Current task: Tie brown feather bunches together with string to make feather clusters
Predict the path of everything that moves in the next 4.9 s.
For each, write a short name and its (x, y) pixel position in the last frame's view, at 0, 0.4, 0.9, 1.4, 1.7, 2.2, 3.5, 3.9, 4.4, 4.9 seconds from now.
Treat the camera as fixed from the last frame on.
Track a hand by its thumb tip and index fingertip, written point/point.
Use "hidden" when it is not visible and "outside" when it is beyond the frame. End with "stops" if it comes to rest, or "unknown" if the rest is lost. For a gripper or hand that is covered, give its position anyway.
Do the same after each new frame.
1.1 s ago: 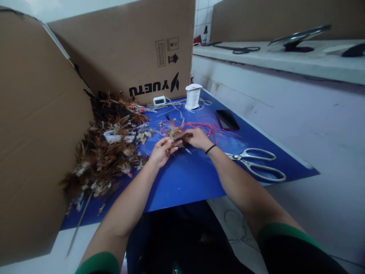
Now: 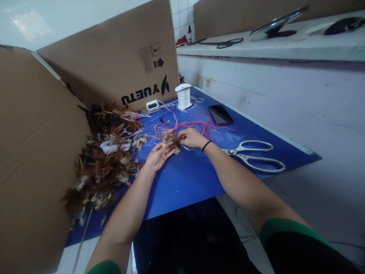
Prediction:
right hand: (182, 141)/(178, 142) (181, 143)/(178, 142) (179, 142)/(175, 140) (177, 136)/(175, 136) (178, 130)/(177, 131) (174, 134)/(173, 135) (169, 142)/(169, 137) (171, 138)/(171, 134) (172, 138)/(171, 133) (169, 144)/(167, 139)

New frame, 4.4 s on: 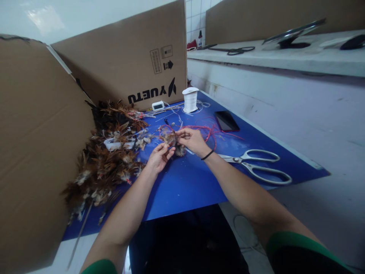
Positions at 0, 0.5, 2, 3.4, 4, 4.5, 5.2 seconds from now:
light brown feather bunch with string: (171, 139) (171, 140) (176, 141) (175, 140) (175, 140) (147, 132) (129, 131)
left hand: (169, 146)/(167, 146) (169, 147)/(167, 146) (172, 147)/(173, 149) (174, 147)/(173, 150) (173, 148)/(173, 149) (151, 138)/(149, 141) (135, 137)/(132, 140)
right hand: (177, 141)/(176, 135) (174, 146)/(172, 141) (176, 140)/(182, 141) (174, 145)/(180, 145) (174, 144)/(181, 146) (185, 126)/(187, 129) (168, 154)/(163, 154)

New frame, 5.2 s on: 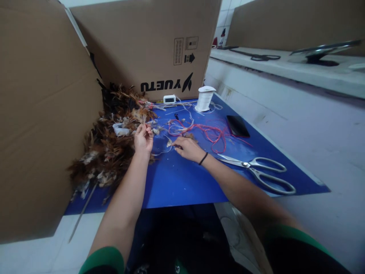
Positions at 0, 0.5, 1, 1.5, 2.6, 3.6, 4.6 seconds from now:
light brown feather bunch with string: (143, 118) (152, 119) (166, 125) (169, 127) (172, 128) (180, 140) (185, 138)
left hand: (147, 124)/(145, 127) (155, 126)/(154, 128) (166, 130)/(165, 133) (170, 136)/(168, 135) (171, 137)/(170, 136) (179, 145)/(182, 146) (179, 139)/(180, 140)
right hand: (177, 148)/(171, 147) (176, 139)/(175, 139) (179, 136)/(179, 137) (181, 132)/(182, 134) (183, 133)/(185, 134) (184, 137)/(182, 138) (182, 138)/(182, 139)

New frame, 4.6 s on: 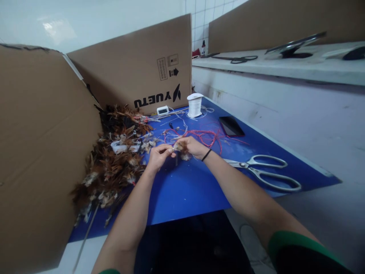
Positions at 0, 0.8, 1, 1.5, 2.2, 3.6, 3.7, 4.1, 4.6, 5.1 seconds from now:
light brown feather bunch with string: (179, 148) (179, 148) (175, 140) (174, 137) (174, 137) (177, 152) (177, 152) (179, 154) (180, 157) (181, 157)
left hand: (173, 149)/(174, 150) (173, 149)/(173, 151) (168, 145)/(168, 145) (169, 147)/(172, 146) (171, 145)/(170, 145) (176, 149)/(173, 149) (176, 150)/(173, 150) (177, 151)/(171, 149) (182, 155)/(178, 154) (182, 155)/(175, 153)
right hand: (175, 147)/(176, 148) (175, 147)/(176, 148) (171, 147)/(173, 148) (169, 142)/(172, 147) (171, 144)/(179, 148) (178, 150)/(177, 151) (179, 149)/(177, 151) stops

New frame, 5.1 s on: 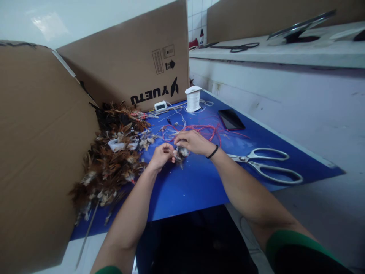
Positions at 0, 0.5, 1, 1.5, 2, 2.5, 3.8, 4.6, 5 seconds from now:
left hand: (180, 151)/(173, 150) (179, 150)/(176, 151) (177, 148)/(174, 148) (175, 147)/(171, 148) (175, 148)/(170, 147) (174, 147)/(169, 146) stops
right hand: (179, 143)/(175, 146) (180, 138)/(177, 134) (175, 147)/(176, 149) (176, 148)/(176, 150) (177, 147)/(174, 148) (176, 149)/(176, 150) (176, 148)/(177, 151) (178, 147)/(179, 150) (179, 146)/(181, 149)

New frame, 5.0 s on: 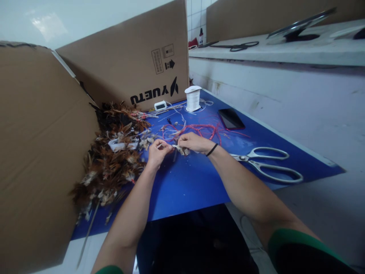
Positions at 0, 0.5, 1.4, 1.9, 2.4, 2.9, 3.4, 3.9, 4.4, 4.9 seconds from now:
light brown feather bunch with string: (180, 148) (179, 147) (161, 139) (166, 138) (168, 136) (156, 134) (153, 137) (152, 137) (155, 136) (156, 137)
large silver scissors: (258, 161) (258, 161) (258, 161) (252, 160) (254, 161) (249, 175) (179, 179) (175, 174) (173, 165) (176, 166)
left hand: (173, 147)/(166, 146) (173, 147)/(165, 145) (167, 142)/(168, 142) (165, 142)/(166, 142) (166, 143)/(165, 142) (163, 141)/(162, 141) (159, 138)/(158, 138) (160, 138)/(159, 137) (163, 140)/(162, 138) (165, 141)/(164, 138)
right hand: (179, 146)/(181, 149) (179, 144)/(180, 146) (194, 138)/(192, 134) (254, 164)/(245, 156) (260, 166)/(255, 155) (252, 179)/(251, 159) (186, 173)/(176, 172) (178, 164)/(172, 168) (175, 153)/(169, 160) (175, 156)/(171, 162)

